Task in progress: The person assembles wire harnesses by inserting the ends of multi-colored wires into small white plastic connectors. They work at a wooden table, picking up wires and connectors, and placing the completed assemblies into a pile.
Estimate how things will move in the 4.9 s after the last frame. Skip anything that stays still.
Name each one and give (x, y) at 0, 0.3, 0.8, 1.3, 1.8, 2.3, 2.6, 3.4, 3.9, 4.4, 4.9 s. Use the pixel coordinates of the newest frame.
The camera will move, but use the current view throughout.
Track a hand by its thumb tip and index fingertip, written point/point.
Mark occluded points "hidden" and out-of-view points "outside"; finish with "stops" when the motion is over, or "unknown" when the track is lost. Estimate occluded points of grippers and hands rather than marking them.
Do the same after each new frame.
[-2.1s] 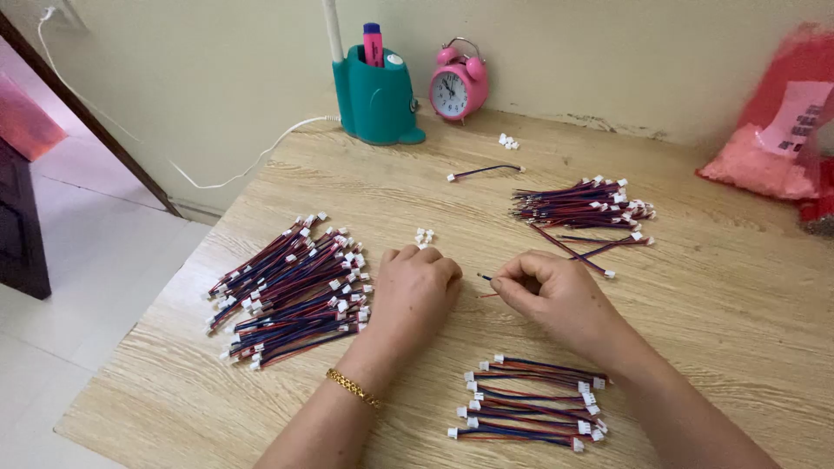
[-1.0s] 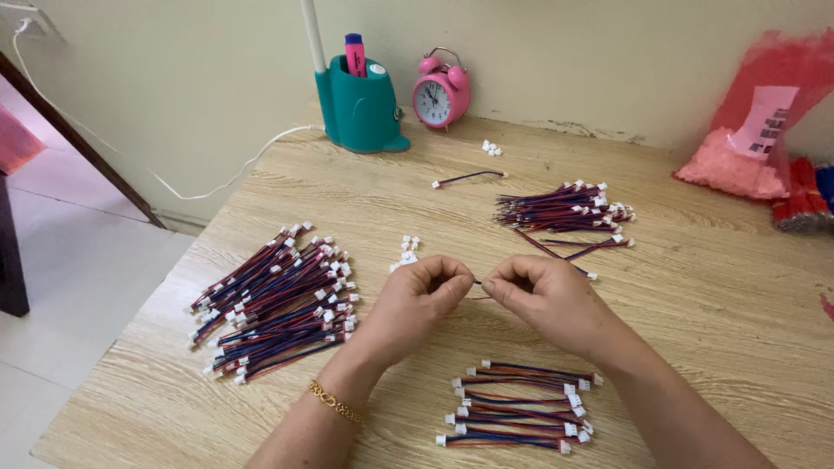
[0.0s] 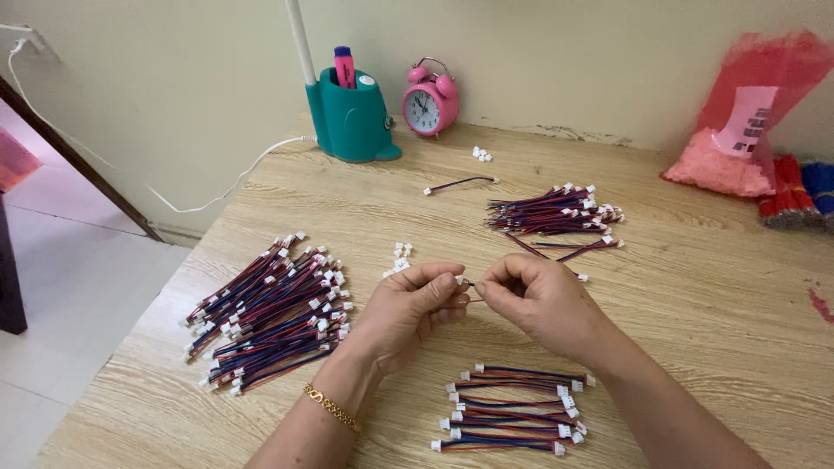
left hand: (453, 278)/(459, 271) (451, 279)/(459, 270) (456, 284)/(463, 276) (457, 284)/(464, 274) (459, 286)/(463, 278) (463, 289)/(469, 282) (465, 289)/(469, 282) (452, 279)/(459, 273) (454, 280)/(461, 274) (456, 283)/(463, 276) (458, 285)/(465, 278)

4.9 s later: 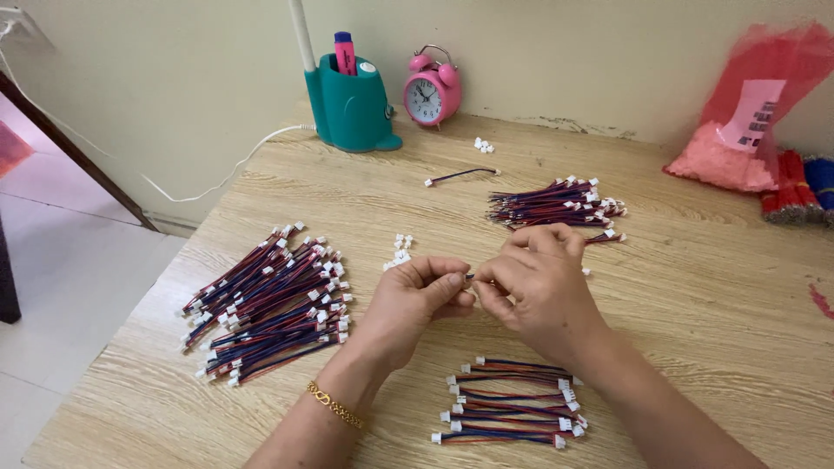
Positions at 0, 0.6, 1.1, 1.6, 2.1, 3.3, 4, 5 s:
multi-colored wire harness: (498, 283) (522, 310) (525, 358) stops
multi-colored wire harness: (547, 248) (547, 248) (549, 248) (487, 290) (475, 291) (476, 286) (489, 274) (490, 271)
small white plastic connector: (465, 278) (483, 304) (471, 352) stops
left hand: (459, 277)/(466, 270) (472, 305)/(486, 311) (484, 307)/(490, 309) (504, 305)/(500, 267) (492, 293)/(496, 298) (466, 290)/(471, 288) (474, 272)/(472, 269) (469, 262)/(471, 267)
right hand: (478, 279)/(483, 286) (590, 254)/(596, 266) (588, 265)/(591, 278) (514, 282)/(505, 279) (494, 294)/(491, 288) (484, 284)/(481, 294) (490, 276)/(486, 284) (485, 266)/(479, 276)

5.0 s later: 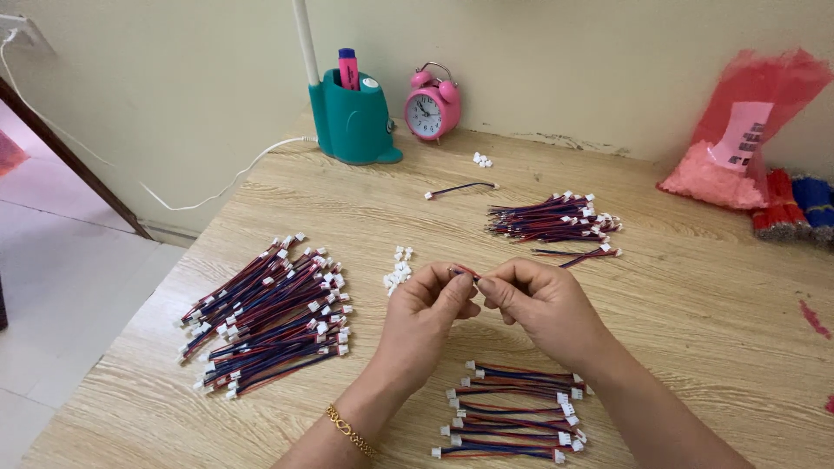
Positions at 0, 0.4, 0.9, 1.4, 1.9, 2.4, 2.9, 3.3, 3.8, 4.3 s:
small white plastic connector: hidden hidden hidden hidden hidden hidden hidden hidden (442, 296) (458, 283)
left hand: (469, 275)/(471, 280) (465, 273)/(467, 279) (454, 271)/(459, 271) (456, 269)/(461, 271) (455, 272)/(461, 271) (462, 275)/(470, 277) (453, 271)/(459, 270) (413, 297)/(417, 286) (441, 299)/(441, 291) (450, 276)/(461, 278)
right hand: (486, 280)/(479, 290) (482, 284)/(479, 289) (486, 281)/(482, 288) (485, 279)/(481, 276) (486, 283)/(484, 280) (481, 287)/(474, 280) (490, 291)/(484, 288) (490, 294)/(486, 295) stops

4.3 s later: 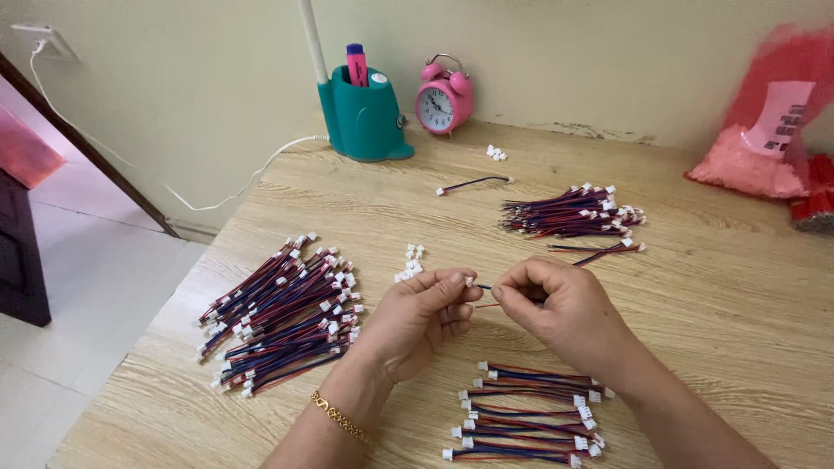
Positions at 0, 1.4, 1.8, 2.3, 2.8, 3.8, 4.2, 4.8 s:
left hand: (461, 274)/(472, 276) (474, 284)/(479, 284) (474, 283)/(478, 274) (468, 280)/(474, 269) (464, 279)/(474, 274) (468, 283)/(478, 279) (473, 287)/(480, 281) (474, 288)/(479, 282)

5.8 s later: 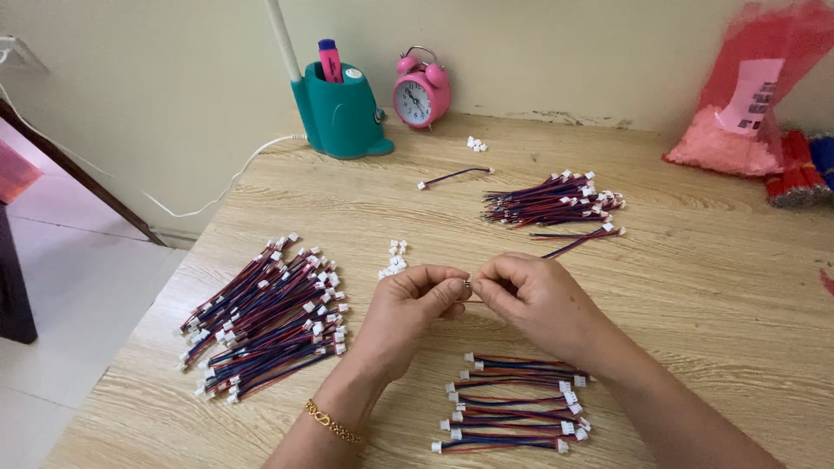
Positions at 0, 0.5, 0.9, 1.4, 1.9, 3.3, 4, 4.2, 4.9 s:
multi-colored wire harness: (496, 287) (486, 280) (480, 276) (486, 276) (487, 277) (488, 282) (487, 284) (486, 286) (522, 354)
small white plastic connector: (465, 283) (451, 273) (447, 271) (451, 274) (451, 276) (454, 281) (456, 281) (459, 282) (473, 355)
left hand: (462, 281)/(465, 277) (444, 270)/(451, 270) (440, 266)/(445, 265) (445, 272)/(443, 259) (445, 275)/(445, 258) (450, 278)/(448, 261) (453, 279)/(449, 261) (454, 280)/(451, 261) (490, 324)/(479, 342)
right hand: (476, 283)/(479, 292) (468, 295)/(460, 285) (461, 295)/(462, 295) (474, 281)/(476, 287) (478, 277)/(483, 287) (472, 281)/(479, 289) (471, 282)/(476, 287) (470, 284)/(475, 293) (620, 237)/(615, 223)

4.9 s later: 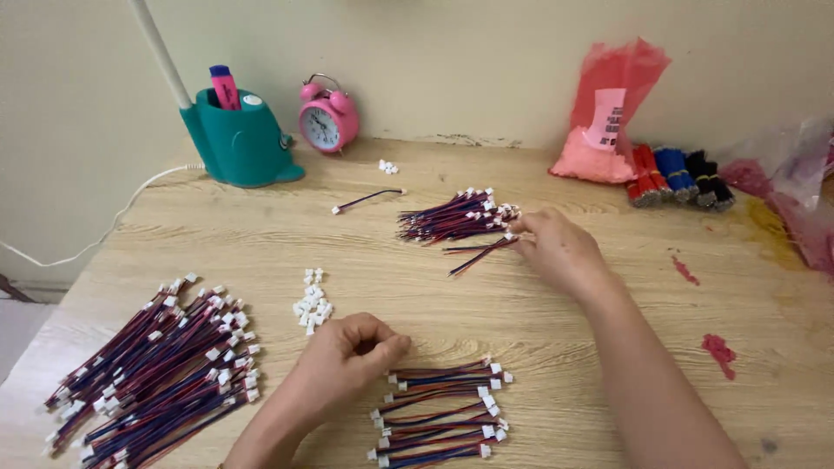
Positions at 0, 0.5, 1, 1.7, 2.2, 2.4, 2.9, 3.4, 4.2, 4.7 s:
multi-colored wire harness: (443, 374) (450, 379) (439, 391) stops
multi-colored wire harness: (440, 367) (449, 374) (437, 386) stops
multi-colored wire harness: (481, 248) (478, 250) (486, 227) (383, 318) (394, 296) (400, 287) (391, 320) (401, 310) (402, 307) (401, 316)
small white plastic connector: (394, 377) (388, 387) (383, 398) stops
left hand: (408, 342)/(399, 362) (426, 403)/(443, 386) (367, 304)/(358, 280) (396, 316)/(401, 317) (366, 312)/(377, 316) (360, 305)/(369, 309) (383, 323)/(390, 322) (384, 315)/(390, 314) (368, 305)/(370, 308) (319, 298)/(325, 291)
right hand: (518, 245)/(514, 232) (521, 246)/(513, 244) (488, 230)/(488, 228) (416, 290)/(401, 286) (437, 282)/(434, 284) (454, 264)/(454, 271) (400, 318)/(397, 326) (406, 310)/(404, 317) (397, 303)/(386, 302) (397, 317)/(395, 319)

